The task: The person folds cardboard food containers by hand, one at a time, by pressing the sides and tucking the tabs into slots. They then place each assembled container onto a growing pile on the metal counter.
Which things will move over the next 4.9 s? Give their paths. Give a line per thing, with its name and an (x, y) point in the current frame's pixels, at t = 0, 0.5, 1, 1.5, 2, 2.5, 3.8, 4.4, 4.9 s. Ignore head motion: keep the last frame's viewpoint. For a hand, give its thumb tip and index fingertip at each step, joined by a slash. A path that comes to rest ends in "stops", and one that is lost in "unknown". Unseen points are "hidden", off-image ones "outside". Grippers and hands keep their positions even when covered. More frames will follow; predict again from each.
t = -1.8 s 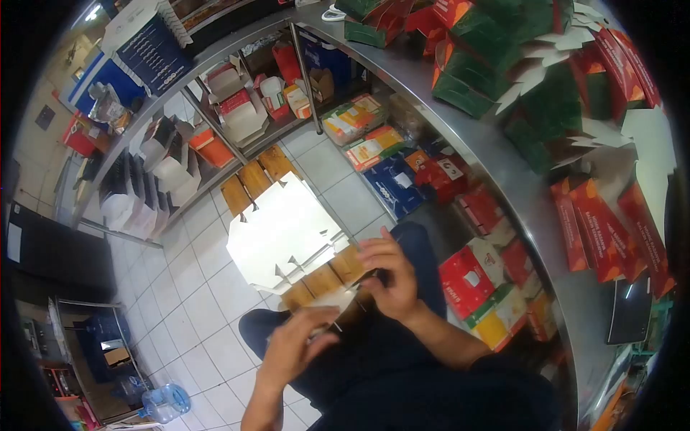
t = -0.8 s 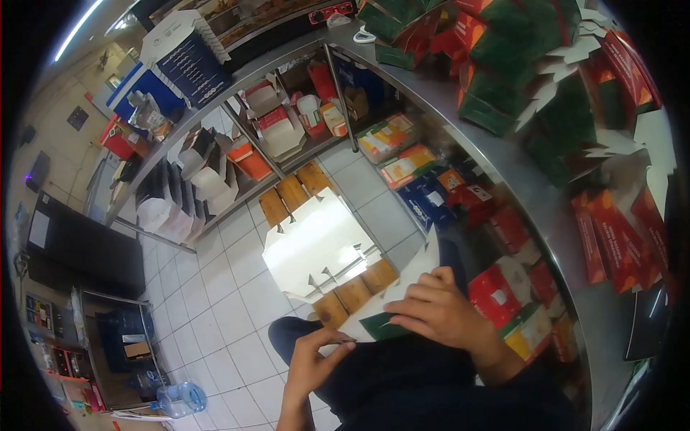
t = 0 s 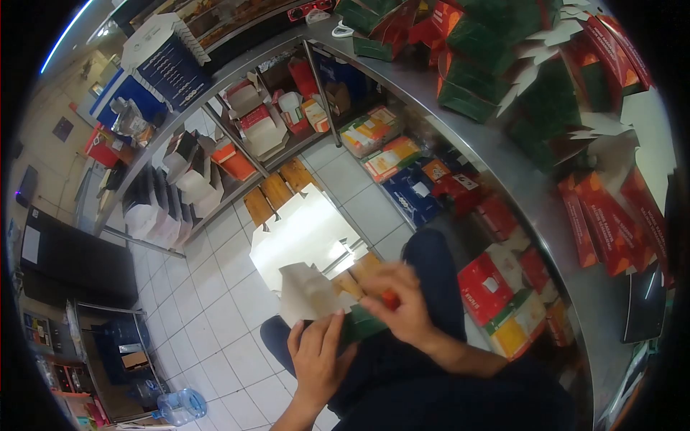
green and red cardboard food container: (340, 309) (328, 320) (316, 322) (323, 306) (348, 297) (343, 297) (415, 176) stops
green and red cardboard food container: (304, 235) (304, 235) (304, 235) (304, 235) (304, 235) (304, 235) (361, 328) (320, 333) (345, 330)
left hand: (354, 343)/(342, 313) (299, 323)/(331, 303) (307, 309)/(314, 299) (340, 331)/(336, 311) (319, 348)/(322, 351) (326, 299)/(319, 304) (365, 352)/(361, 332) (344, 371)/(313, 313) (333, 346)/(333, 336)
right hand: (362, 300)/(364, 276) (359, 345)/(337, 342) (362, 318)/(356, 298) (342, 338)/(341, 308) (376, 283)/(345, 271) (359, 319)/(352, 282) (383, 313)/(396, 280) (364, 346)/(364, 330) (376, 329)/(376, 319)

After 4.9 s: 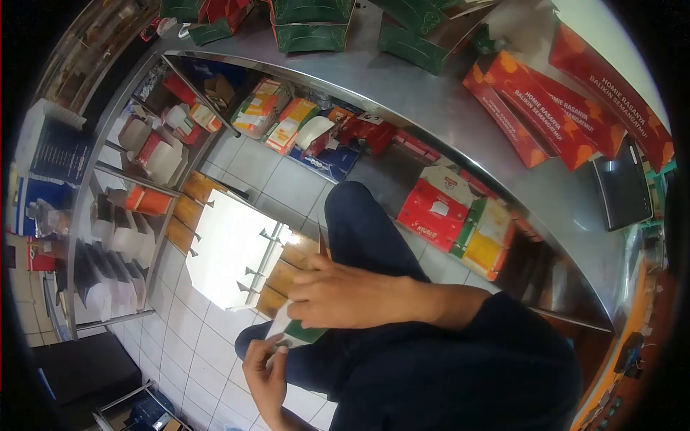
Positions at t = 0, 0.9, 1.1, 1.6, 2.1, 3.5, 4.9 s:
green and red cardboard food container: (302, 321) (262, 283) (257, 311) (227, 343) (236, 346) (238, 327) (327, 134)
left hand: (285, 349)/(280, 340) (301, 337)/(253, 317) (224, 351)/(246, 314) (233, 339)/(243, 323) (257, 352)/(265, 330) (257, 352)/(274, 350) (248, 258)/(242, 252)
right hand: (304, 326)/(298, 316) (304, 259)/(300, 238) (293, 318)/(271, 316) (291, 356)/(267, 345) (284, 355)/(268, 330) (272, 281)/(248, 259) (365, 206)/(372, 171)

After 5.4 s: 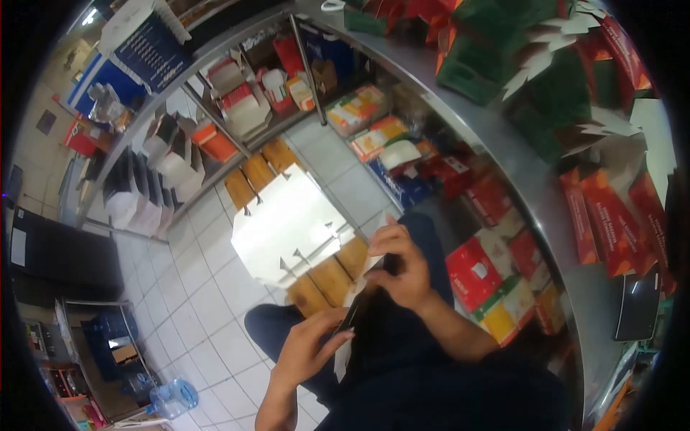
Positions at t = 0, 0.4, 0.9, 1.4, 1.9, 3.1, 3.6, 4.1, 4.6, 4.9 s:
green and red cardboard food container: (361, 302) (352, 321) (344, 306) (319, 311) (318, 323) (281, 318) (281, 322) (334, 313) (334, 292) (428, 204)
left hand: (347, 333)/(348, 316) (333, 327)/(321, 304) (338, 356)/(336, 332) (338, 340)/(322, 310) (342, 345)/(326, 308) (289, 297)/(288, 288) (319, 331)/(323, 302) (293, 349)/(302, 343) (321, 306)/(312, 313) (311, 236)/(297, 221)
right hand: (363, 274)/(370, 251) (352, 313)/(345, 284) (376, 318)/(366, 303) (361, 340)/(354, 329) (349, 336)/(343, 327) (352, 281)/(341, 271) (330, 343)/(324, 310) (363, 282)/(344, 261) (348, 315)/(346, 289) (420, 246)/(446, 213)

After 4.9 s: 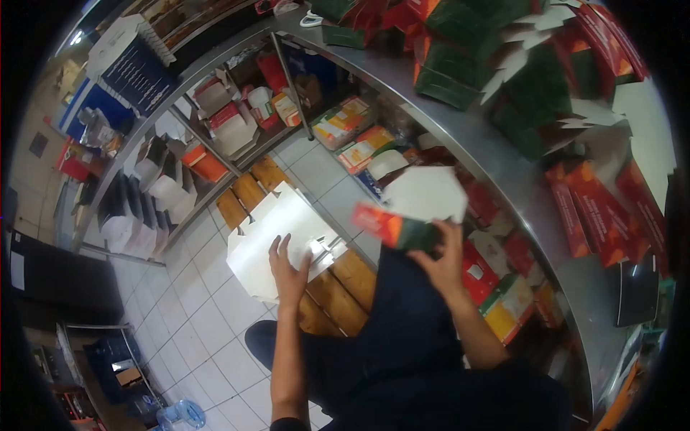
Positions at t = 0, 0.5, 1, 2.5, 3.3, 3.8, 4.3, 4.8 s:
green and red cardboard food container: (415, 213) (483, 207) (483, 207) hidden hidden hidden hidden hidden
green and red cardboard food container: (278, 239) (280, 237) (273, 237) (355, 303) (338, 332) (317, 307) (308, 296) (285, 312)
left hand: (304, 252)/(289, 238) (301, 270)/(294, 252) (276, 254)/(278, 253) (324, 340)/(322, 332) (343, 355)/(326, 321) (343, 346)/(323, 332) (355, 346)/(330, 317) (280, 306)/(287, 294)
right hand: (411, 254)/(434, 220) (431, 262)/(450, 239) (390, 277)/(391, 253) (371, 323)/(357, 310) (355, 351)/(342, 340) (342, 324)/(339, 312) (361, 286)/(348, 272) (340, 316)/(333, 292)

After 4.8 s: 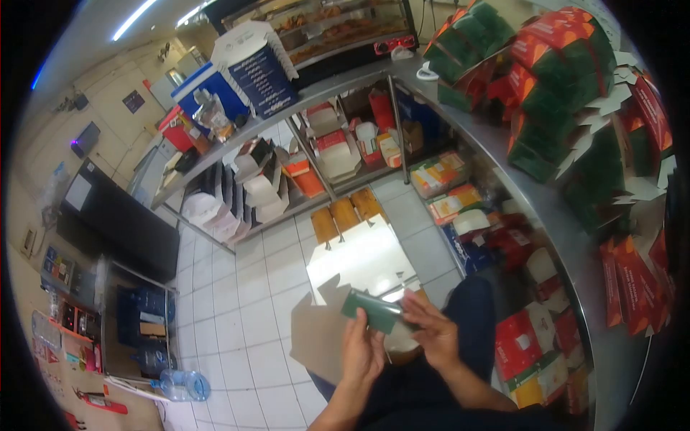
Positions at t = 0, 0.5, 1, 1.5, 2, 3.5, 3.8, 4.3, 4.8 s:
green and red cardboard food container: (356, 321) (357, 303) (394, 318) (400, 318) (533, 254) hidden hidden hidden hidden
green and red cardboard food container: (359, 256) (359, 256) (359, 256) (359, 256) (359, 256) (413, 341) (427, 316) (398, 332) (396, 297)
left hand: (359, 311)/(367, 304) (373, 332)/(385, 320) (369, 337)/(369, 340) (382, 320)/(372, 322) (383, 296)/(378, 271) (386, 372)/(387, 336) (377, 353)/(381, 343) (397, 363)/(393, 330) (400, 355)/(390, 321)
right hand: (408, 332)/(409, 310) (395, 344)/(400, 317) (410, 305)/(405, 293) (396, 344)/(402, 306) (513, 305)/(542, 289) (422, 350)/(417, 333) (425, 343)/(422, 331) (402, 360)/(401, 354) (441, 302)/(443, 286)

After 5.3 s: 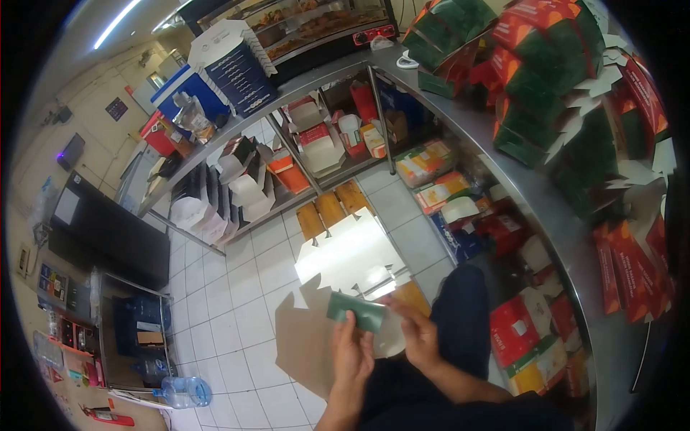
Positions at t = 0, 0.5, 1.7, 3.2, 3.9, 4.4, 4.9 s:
green and red cardboard food container: (343, 329) (352, 325) (373, 321) hidden hidden hidden hidden
green and red cardboard food container: (347, 253) (347, 253) (347, 253) (453, 318) (452, 312) (427, 319) (395, 313)
left hand: (345, 314)/(352, 305) (368, 336)/(378, 320) (362, 324)/(355, 330) (347, 332)/(346, 319) (367, 359)/(369, 335) (374, 354)/(373, 342) (374, 356)/(372, 321)
right hand: (399, 320)/(388, 309) (387, 348)/(384, 314) (384, 340)/(384, 308) (413, 343)/(419, 326) (403, 349)/(406, 336) (407, 349)/(413, 343) (393, 330)/(393, 309)

